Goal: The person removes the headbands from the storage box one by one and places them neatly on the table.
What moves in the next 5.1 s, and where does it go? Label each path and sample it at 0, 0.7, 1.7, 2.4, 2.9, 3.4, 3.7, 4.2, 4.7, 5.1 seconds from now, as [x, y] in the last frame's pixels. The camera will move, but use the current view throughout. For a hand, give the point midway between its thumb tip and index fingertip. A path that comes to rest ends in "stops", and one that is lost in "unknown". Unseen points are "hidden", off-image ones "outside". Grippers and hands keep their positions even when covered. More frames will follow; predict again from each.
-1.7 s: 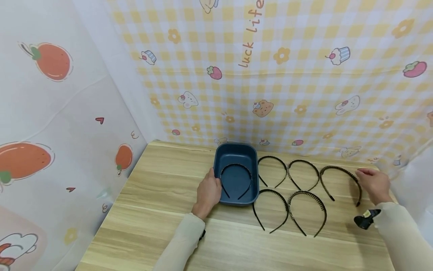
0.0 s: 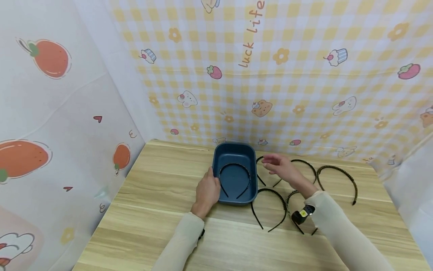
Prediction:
right hand: [262, 161] [244, 161] [235, 161] [232, 163] [232, 167] [232, 169] [234, 171] [234, 170] [239, 167] [245, 165]

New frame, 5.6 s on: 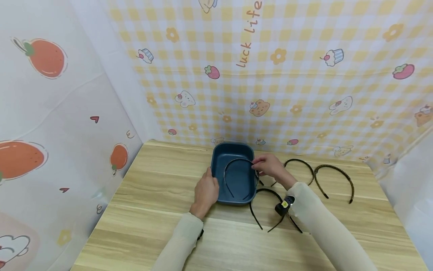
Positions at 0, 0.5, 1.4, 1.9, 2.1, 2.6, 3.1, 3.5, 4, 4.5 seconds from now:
thin black headband: [241, 176] [248, 177] [266, 182] [277, 186] [282, 187] [296, 192] [309, 197] [317, 201] [330, 207] [338, 211]
right hand: [250, 165] [257, 165] [275, 171] [286, 174] [291, 176] [306, 181] [320, 188] [327, 193] [341, 199] [349, 203]

